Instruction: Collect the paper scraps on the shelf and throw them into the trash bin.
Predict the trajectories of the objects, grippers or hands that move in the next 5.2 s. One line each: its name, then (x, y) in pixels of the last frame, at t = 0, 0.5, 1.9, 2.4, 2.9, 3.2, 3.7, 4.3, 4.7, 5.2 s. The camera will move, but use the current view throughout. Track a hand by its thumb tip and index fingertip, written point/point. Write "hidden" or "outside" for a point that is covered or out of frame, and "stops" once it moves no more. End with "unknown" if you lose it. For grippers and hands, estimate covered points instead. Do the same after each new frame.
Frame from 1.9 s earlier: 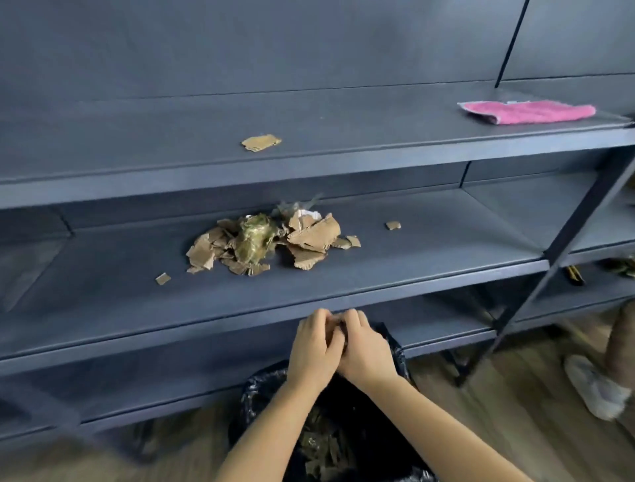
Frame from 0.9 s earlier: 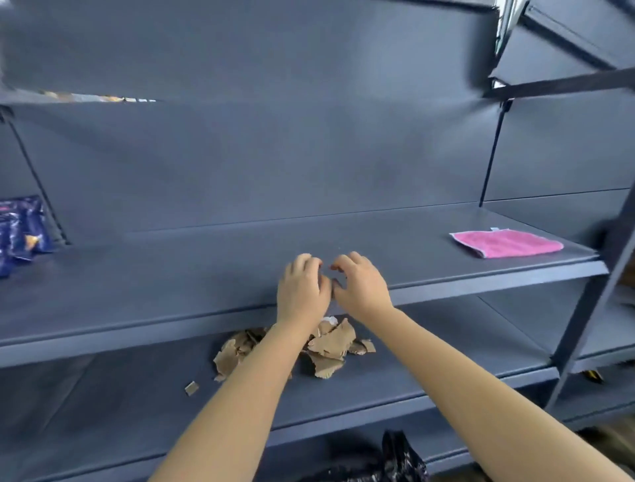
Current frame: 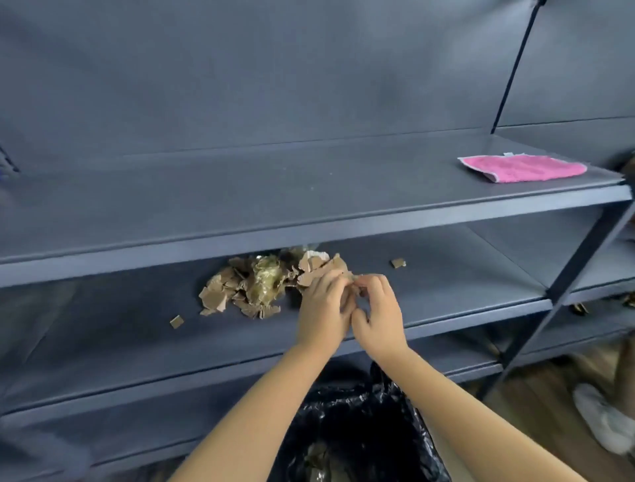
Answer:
bundle of cardboard scraps and crumpled tape: (273, 280) (273, 280) hidden hidden (345, 362) (347, 425) (350, 466) (358, 479) (358, 479) hidden
left hand: (353, 296)/(352, 285) (314, 416)/(321, 418) unknown
right hand: (359, 302)/(351, 290) (363, 406)/(361, 390) unknown

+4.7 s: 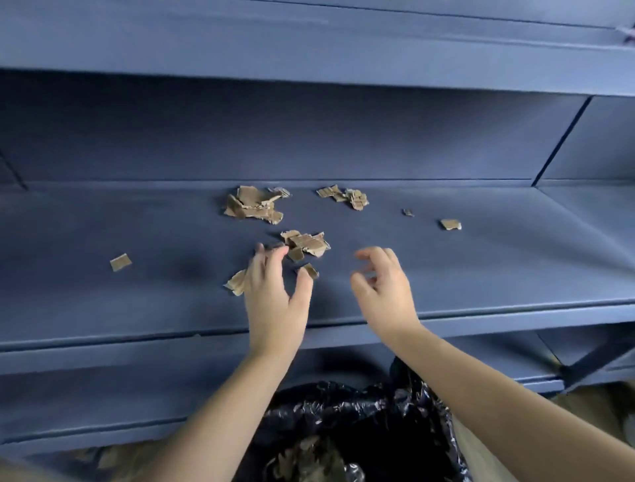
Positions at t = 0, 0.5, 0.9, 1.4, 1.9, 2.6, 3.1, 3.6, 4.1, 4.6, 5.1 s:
bunch of torn brown cardboard scraps: (254, 204) (254, 204) (254, 204) (254, 204) (254, 204) (254, 201) (273, 235) (273, 235) (283, 237) (279, 220) (279, 219)
left hand: (303, 266)/(290, 247) (332, 270)/(304, 233) (388, 265)/(369, 234) (406, 252)/(388, 229) (321, 241)/(306, 220) (280, 203)/(274, 192) (245, 197)/(250, 194) (140, 280)/(123, 263) (279, 219)/(273, 211) (272, 216)/(274, 213) (279, 212)/(281, 208)
right hand: (357, 269)/(351, 252) (362, 227)/(371, 211) (405, 219)/(412, 209) (402, 209)/(399, 207) (330, 207)/(334, 199) (318, 196)/(321, 187) (280, 187)/(283, 177) (282, 196)/(285, 188) (275, 210)/(275, 200) (285, 210)/(270, 205) (288, 215)/(276, 209)

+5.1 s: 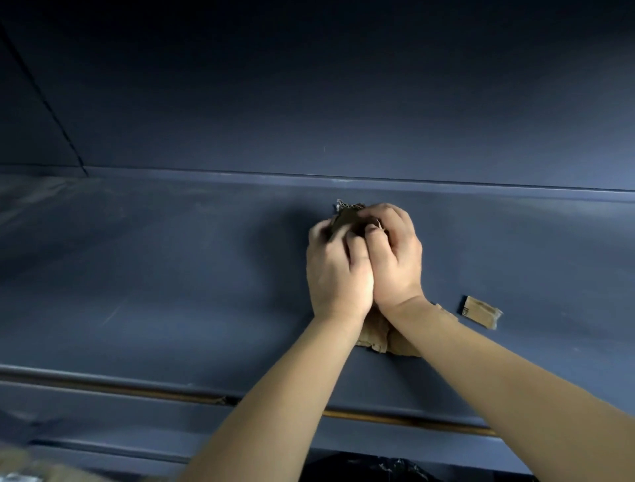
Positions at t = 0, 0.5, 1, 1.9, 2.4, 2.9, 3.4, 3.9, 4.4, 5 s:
bunch of torn brown cardboard scraps: (357, 234) (397, 197) (444, 440) outside outside stops
handful of small cardboard scraps: hidden hidden (361, 250) (361, 250) (361, 250) (361, 250) (361, 250) (341, 232) (344, 246) (435, 344)
left hand: (361, 225)/(359, 217) (395, 205)/(397, 195) outside/(422, 412) outside outside (478, 376)/(453, 317) (452, 327)/(412, 256) (422, 344)/(410, 331) (427, 311)/(411, 318) (435, 362)/(419, 369)
right hand: (371, 229)/(352, 219) (423, 202)/(398, 185) (493, 470)/(456, 414) outside outside (513, 341)/(489, 287) (413, 252)/(409, 237) (321, 253)/(335, 213) (365, 243)/(354, 236) (450, 331)/(423, 314)

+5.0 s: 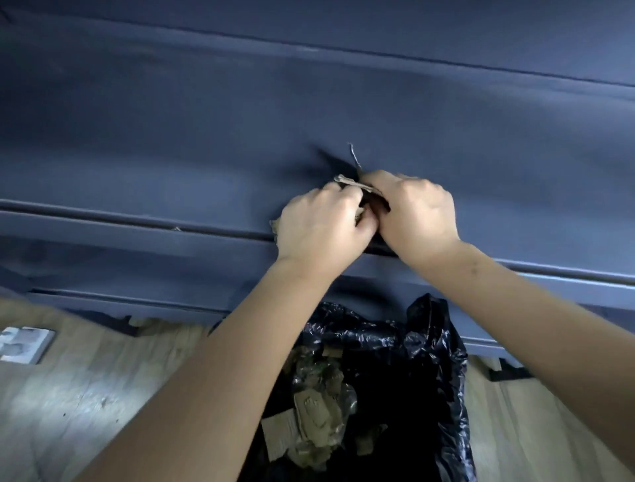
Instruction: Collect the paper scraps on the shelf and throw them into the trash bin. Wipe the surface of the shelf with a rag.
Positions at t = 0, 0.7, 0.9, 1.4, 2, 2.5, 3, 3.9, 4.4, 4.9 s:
handful of small cardboard scraps: (357, 193) (384, 208) (385, 207) (362, 397) (336, 424) (336, 424) (336, 424) hidden hidden hidden
left hand: (357, 210)/(344, 216) (382, 211)/(370, 226) (385, 208)/(372, 219) (371, 406)/(366, 426) (338, 417)/(334, 419) (338, 413)/(333, 407) (330, 403)/(332, 373) unknown
right hand: (374, 186)/(357, 175) (392, 221)/(374, 208) (388, 221)/(374, 208) (351, 414)/(350, 409) (352, 445)/(342, 402) (347, 436)/(333, 402) (348, 415)/(326, 371) unknown

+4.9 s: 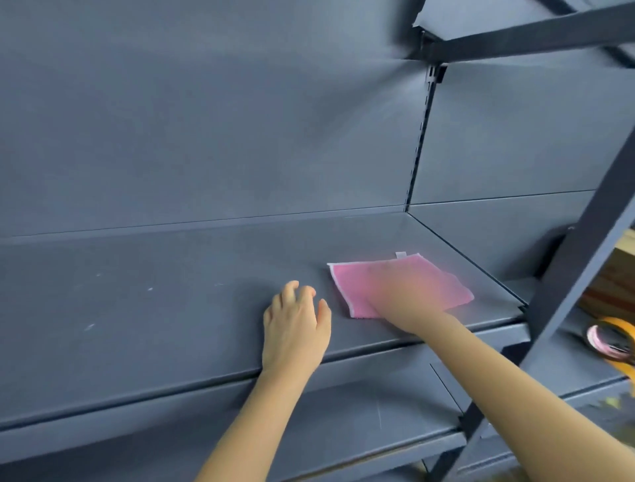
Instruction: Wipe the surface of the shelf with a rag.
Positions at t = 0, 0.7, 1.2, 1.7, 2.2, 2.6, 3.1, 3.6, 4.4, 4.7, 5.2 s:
pink rag with white trim: (397, 285) (397, 285) (397, 285) (397, 285) (397, 285) (412, 292) (427, 286) (401, 275) (396, 270) (403, 249) (325, 233)
left hand: (318, 299)/(311, 290) (315, 302)/(311, 289) (319, 303)/(314, 290) (326, 308)/(314, 294) (329, 319)/(318, 322) (340, 275)/(328, 259) (341, 273)/(325, 260) (340, 272)/(325, 258) (340, 273)/(324, 261) (337, 273)/(321, 259) (325, 266)/(314, 250)
right hand: (367, 287)/(369, 265) (374, 288)/(370, 266) (371, 288)/(370, 266) (378, 289)/(368, 268) (366, 295)/(368, 289) (381, 294)/(378, 269) (396, 290)/(400, 267) (372, 282)/(379, 259) (367, 278)/(373, 254) (376, 257)/(383, 239) (301, 243)/(309, 227)

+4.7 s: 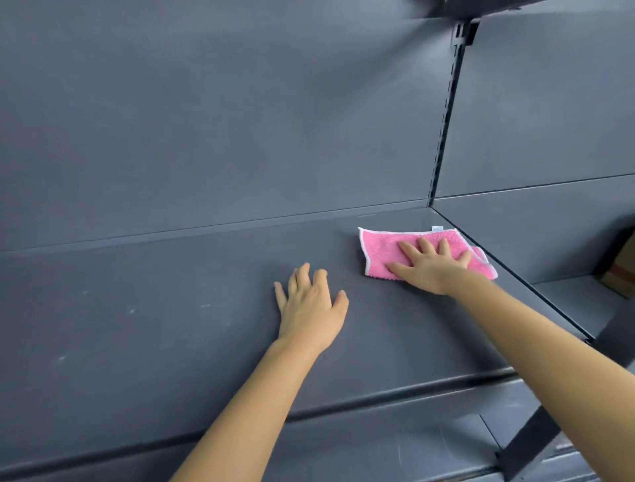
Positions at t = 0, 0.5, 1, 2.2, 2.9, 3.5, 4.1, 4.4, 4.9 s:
pink rag with white trim: (422, 253) (331, 235) (310, 343) (229, 351) (175, 329) (162, 255) (137, 310) (105, 345) (16, 355)
left hand: (338, 287)/(322, 269) (321, 281)/(312, 259) (196, 271)/(187, 257) (172, 267)/(172, 257) (80, 301)/(85, 285) (80, 297)/(84, 277) (74, 295)/(69, 272) (86, 299)/(89, 281) (7, 277)/(18, 259)
right hand: (388, 264)/(399, 240) (303, 247)/(314, 227) (272, 389)/(275, 316) (173, 382)/(184, 329) (118, 335)/(175, 293) (128, 259)/(162, 239) (92, 323)/(108, 289) (22, 367)/(91, 306) outside/(26, 311)

